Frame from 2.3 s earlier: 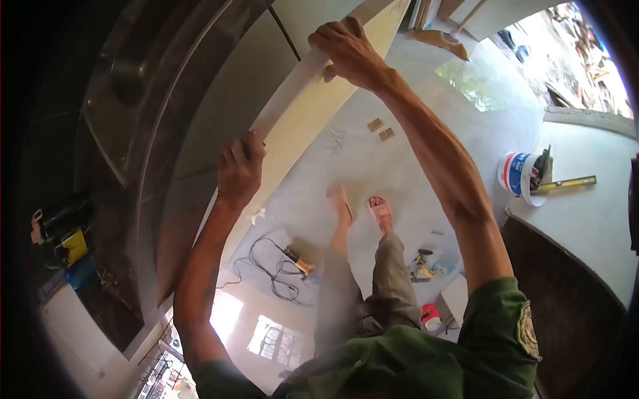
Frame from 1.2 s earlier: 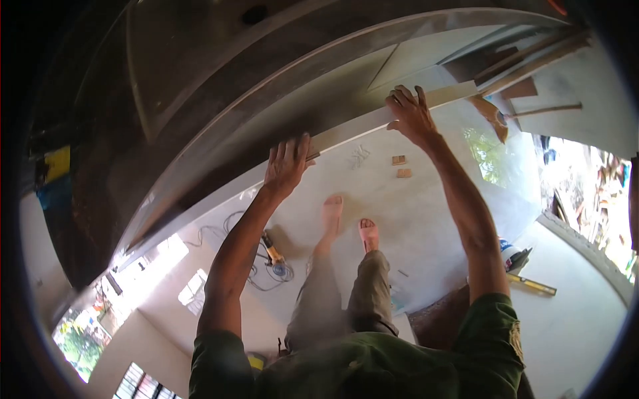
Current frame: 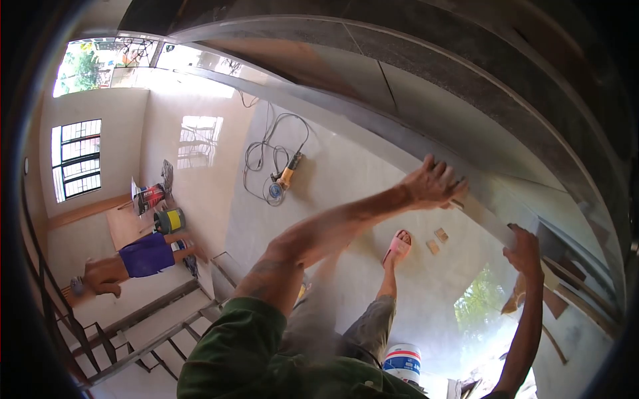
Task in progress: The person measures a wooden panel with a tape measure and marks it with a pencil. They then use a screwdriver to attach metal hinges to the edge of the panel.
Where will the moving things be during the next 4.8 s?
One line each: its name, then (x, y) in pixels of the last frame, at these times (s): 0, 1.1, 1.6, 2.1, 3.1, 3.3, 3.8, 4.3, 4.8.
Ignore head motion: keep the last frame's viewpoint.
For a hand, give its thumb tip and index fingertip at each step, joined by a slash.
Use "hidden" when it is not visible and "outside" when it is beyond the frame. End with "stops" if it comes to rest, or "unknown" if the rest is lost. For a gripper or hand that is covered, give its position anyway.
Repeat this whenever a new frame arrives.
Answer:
pale yellow door panel: (364, 140) (378, 135) (382, 129) (380, 128) (332, 127) (334, 123) (350, 128) (351, 127) (358, 119)
left hand: (448, 204)/(462, 181) (492, 194)/(507, 170) (498, 185)/(515, 157) (497, 182)/(514, 158) (320, 96)/(300, 103) (319, 89)/(304, 97) (290, 77)/(289, 78) (289, 70)/(287, 76) (331, 162)/(326, 160)
right hand: (509, 249)/(510, 228) (540, 229)/(556, 218) (542, 223)/(559, 210) (542, 222)/(559, 209) (518, 245)/(537, 234) (513, 241)/(533, 229) (498, 205)/(516, 195) (489, 212)/(508, 200) (500, 230)/(530, 212)

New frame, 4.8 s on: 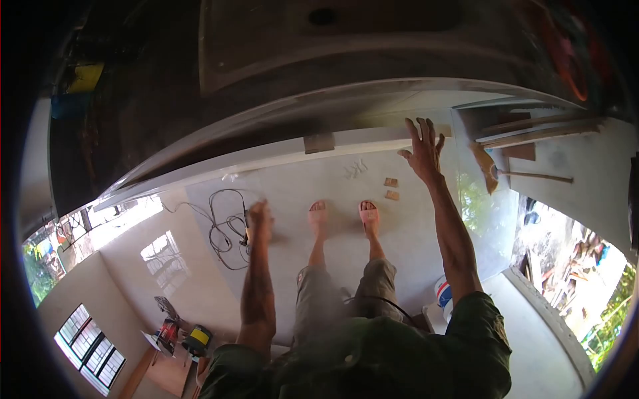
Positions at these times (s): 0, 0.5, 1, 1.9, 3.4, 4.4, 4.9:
yellow and black tape measure: hidden hidden (336, 297) (336, 297) (311, 313) (306, 296) (342, 285)
orange pencil: hidden hidden hidden (321, 314) (303, 327) (324, 290) (337, 266)
left hand: (266, 201)/(263, 202) (351, 231)/(347, 224) (353, 316)/(351, 310) (351, 324)/(353, 322) (298, 326)/(302, 323) (256, 286)/(261, 285) (342, 289)/(345, 280)
right hand: (401, 151)/(409, 124) outside (418, 223)/(411, 206) (344, 306)/(335, 306) (315, 326)/(302, 316) (307, 318)/(301, 296) (354, 300)/(356, 287)

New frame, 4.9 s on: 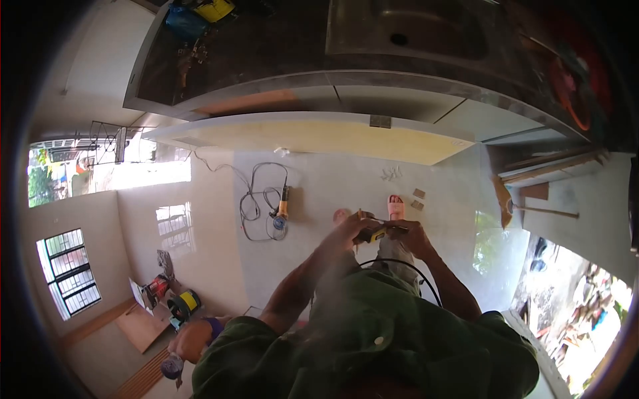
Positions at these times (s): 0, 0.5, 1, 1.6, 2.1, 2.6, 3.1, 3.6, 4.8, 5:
yellow and black tape measure: (374, 231) (441, 189) (448, 193) (491, 156) (489, 141) (482, 141) (483, 142) (479, 142) stops
orange pencil: (371, 218) hidden hidden (395, 137) (405, 117) (407, 118) (419, 121) (428, 123) (389, 185) (400, 171)
left hand: (373, 235)/(377, 229) (440, 184)/(431, 175) (449, 188)/(448, 192) (415, 135)/(412, 137) (412, 121)/(411, 119) (413, 121)/(412, 119) (424, 125)/(423, 123) (433, 126)/(432, 125) (399, 166)/(403, 181) (414, 161)/(414, 166)
right hand: (388, 231)/(390, 223) (449, 188)/(450, 180) (447, 194)/(452, 183) (486, 157)/(485, 157) (486, 142)/(484, 141) (480, 142)/(479, 140) stops

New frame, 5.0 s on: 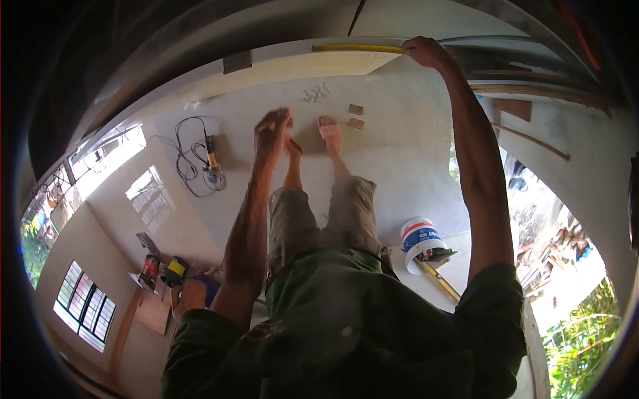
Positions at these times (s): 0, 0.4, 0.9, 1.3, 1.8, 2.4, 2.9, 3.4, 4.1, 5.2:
yellow and black tape measure: (407, 49) (407, 49) (409, 49) (409, 49) (399, 142) (157, 213) (107, 190) (81, 181) (73, 162) (77, 156)
orange pencil: (275, 122) (296, 59) (296, 56) (290, 52) hidden hidden hidden (80, 186) (71, 168) (68, 162)
left hand: (281, 110)/(288, 114) (302, 60)/(300, 57) (304, 52)/(303, 50) (296, 52)/(296, 57) (246, 240)/(243, 242) (131, 228)/(135, 219) (98, 215)/(101, 211) (76, 180)/(78, 178) (70, 165)/(72, 164) (68, 161)/(70, 162)
right hand: (406, 50)/(402, 50) (406, 50)/(400, 49) (408, 50)/(400, 50) (407, 52)/(401, 52) (396, 144)/(390, 145) (165, 208)/(167, 200) (111, 188)/(115, 183) (85, 178)/(87, 176) (77, 158)/(79, 156) unknown

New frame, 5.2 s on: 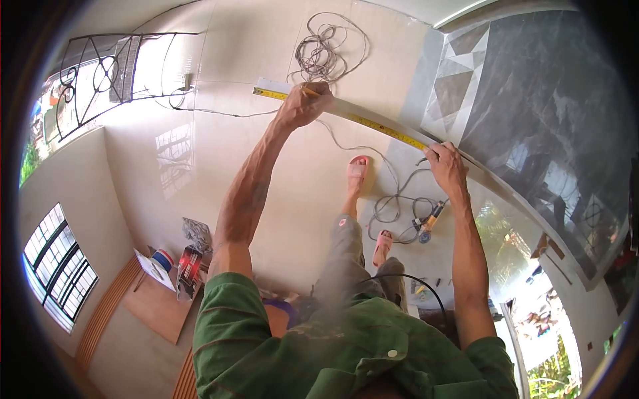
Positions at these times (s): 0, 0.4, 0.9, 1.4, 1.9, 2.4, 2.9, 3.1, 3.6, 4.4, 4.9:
yellow and black tape measure: (430, 155) (431, 153) (434, 159) (428, 309) (421, 343) (489, 293) (508, 246) (501, 237) (494, 231) stops
orange pencil: (310, 92) (314, 90) (252, 99) (378, 249) (458, 276) (490, 285) (509, 239) (501, 231) stops
black-handled screwdriver: hidden hidden hidden (438, 283) (438, 283) (438, 283) (438, 283) (438, 283) (439, 282) (439, 282) (474, 289)
left hand: (330, 98)/(325, 104) (331, 97)/(325, 102) (255, 93)/(265, 89) (407, 260)/(401, 255) (444, 345)/(448, 333) (489, 302)/(487, 295) (507, 254)/(510, 244) (501, 244)/(502, 235) (496, 231)/(498, 228) (474, 248)/(475, 244) (475, 297)/(478, 292)

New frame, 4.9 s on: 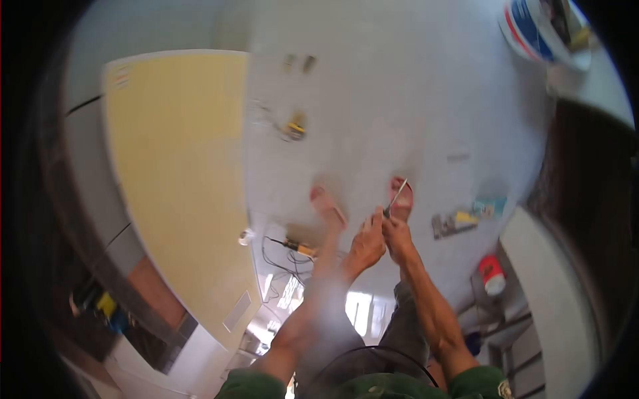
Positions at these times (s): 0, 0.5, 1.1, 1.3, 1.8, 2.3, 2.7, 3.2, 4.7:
black-handled screwdriver: (392, 202) (245, 297) (140, 317) (128, 325) (99, 387) hidden hidden hidden (128, 255)
left hand: (383, 236)/(381, 214) (223, 343)/(216, 321) (139, 340)/(135, 325) (128, 349)/(126, 334) unknown
right hand: (385, 215)/(380, 219) (221, 243)/(225, 236) (97, 290)/(98, 289) (86, 307)/(88, 304) unknown

